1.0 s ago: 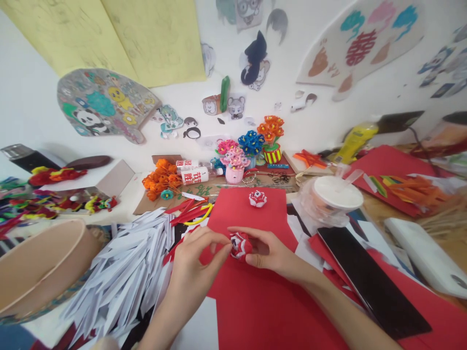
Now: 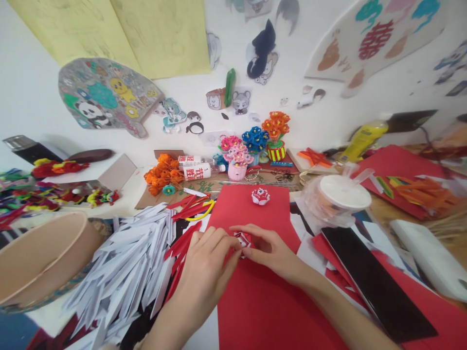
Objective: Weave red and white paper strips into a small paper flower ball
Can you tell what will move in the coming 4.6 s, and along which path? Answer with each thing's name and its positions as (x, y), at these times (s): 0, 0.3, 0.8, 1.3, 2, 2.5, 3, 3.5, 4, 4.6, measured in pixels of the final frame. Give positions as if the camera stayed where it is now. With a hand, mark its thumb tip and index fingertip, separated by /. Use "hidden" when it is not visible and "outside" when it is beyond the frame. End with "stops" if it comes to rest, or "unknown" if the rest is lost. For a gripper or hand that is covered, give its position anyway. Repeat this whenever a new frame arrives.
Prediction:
red and white woven paper flower ball: (242, 242) (243, 242) (242, 243) (242, 244) (243, 247) (241, 249) (243, 249) (245, 256) stops
left hand: (235, 249)/(240, 254) (235, 248)/(239, 253) (232, 244)/(234, 249) (231, 244)/(232, 252) (232, 245)/(235, 249) (231, 247)/(235, 253) (232, 248)/(235, 253) (240, 257)/(239, 261) (239, 259)/(240, 263) (244, 261)/(243, 267)
right hand: (240, 250)/(229, 230) (241, 251)/(231, 231) (243, 252)/(231, 227) (245, 253)/(231, 227) (245, 255)/(231, 228) (242, 257)/(230, 231) (245, 257)/(231, 232) (248, 265)/(231, 240) stops

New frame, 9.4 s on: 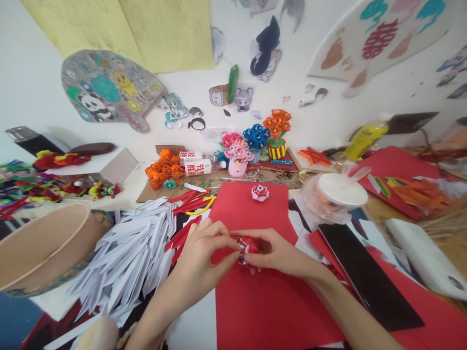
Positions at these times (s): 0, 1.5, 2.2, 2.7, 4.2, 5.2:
red and white woven paper flower ball: (247, 250) (248, 253) (246, 246) (247, 247) (247, 233) (249, 234)
left hand: (236, 251)/(240, 257) (241, 258)/(243, 264) (239, 248)/(244, 253) (240, 249)/(245, 254) (237, 238)/(243, 241) (241, 239)/(245, 244)
right hand: (241, 260)/(228, 236) (242, 265)/(228, 238) (242, 247)/(230, 230) (245, 250)/(230, 231) (245, 243)/(235, 218) (248, 245)/(253, 195)

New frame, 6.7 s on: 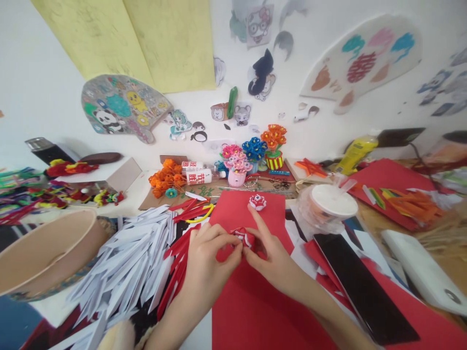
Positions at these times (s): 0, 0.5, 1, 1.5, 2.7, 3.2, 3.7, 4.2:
red and white woven paper flower ball: (243, 240) (243, 242) (242, 244) (245, 243) (248, 257) (246, 252) stops
left hand: (236, 244)/(242, 247) (236, 247)/(242, 251) (235, 248)/(241, 253) (232, 241)/(237, 244) (235, 252)/(237, 255) (239, 254)/(242, 259) (238, 250)/(242, 254) (239, 248)/(240, 261)
right hand: (243, 247)/(250, 206) (243, 254)/(248, 208) (242, 256)/(245, 212) (244, 246)/(244, 212) (244, 280)/(230, 235) (239, 273)/(229, 235) (239, 267)/(232, 235) (241, 269)/(233, 226)

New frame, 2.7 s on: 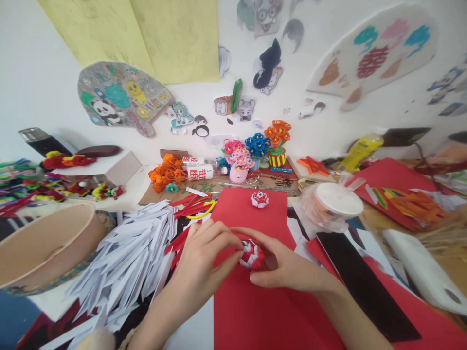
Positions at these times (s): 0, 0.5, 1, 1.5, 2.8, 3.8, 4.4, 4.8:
left hand: (239, 249)/(241, 252) (243, 252)/(245, 256) (242, 247)/(246, 251) (242, 245)/(243, 258) (240, 242)/(242, 252) (242, 248)/(246, 255) (246, 253)/(244, 261) (246, 251)/(246, 258)
right hand: (248, 278)/(233, 232) (242, 271)/(232, 232) (242, 264)/(235, 232) (243, 266)/(235, 223) (244, 267)/(238, 224) (244, 269)/(237, 226) (243, 274)/(235, 227) (243, 269)/(237, 225)

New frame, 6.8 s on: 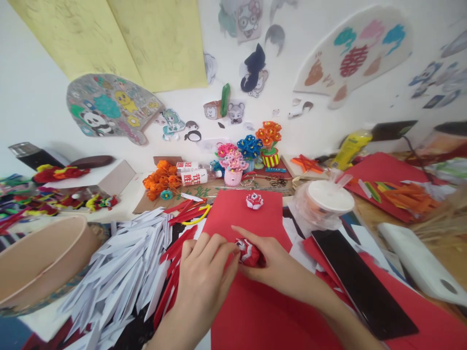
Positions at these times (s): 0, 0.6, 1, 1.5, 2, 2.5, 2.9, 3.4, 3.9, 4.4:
red and white woven paper flower ball: (247, 253) (245, 254) (248, 260) (248, 263) (249, 265) (251, 263) (251, 262) (252, 262) (245, 253) (246, 248)
left hand: (233, 251)/(239, 254) (232, 250)/(237, 256) (234, 253)/(237, 263) (237, 256)/(239, 266) (241, 259)/(239, 270) (240, 260)/(238, 269) (242, 260)/(242, 269) (239, 258)/(242, 268) (232, 250)/(235, 260) (230, 256)/(235, 258)
right hand: (236, 268)/(230, 228) (238, 267)/(230, 226) (235, 281)/(225, 236) (237, 288)/(224, 241) (237, 289)/(221, 249) (240, 287)/(221, 254) (241, 283)/(221, 256) (239, 282)/(222, 245) (234, 275)/(229, 236) (238, 267)/(229, 236)

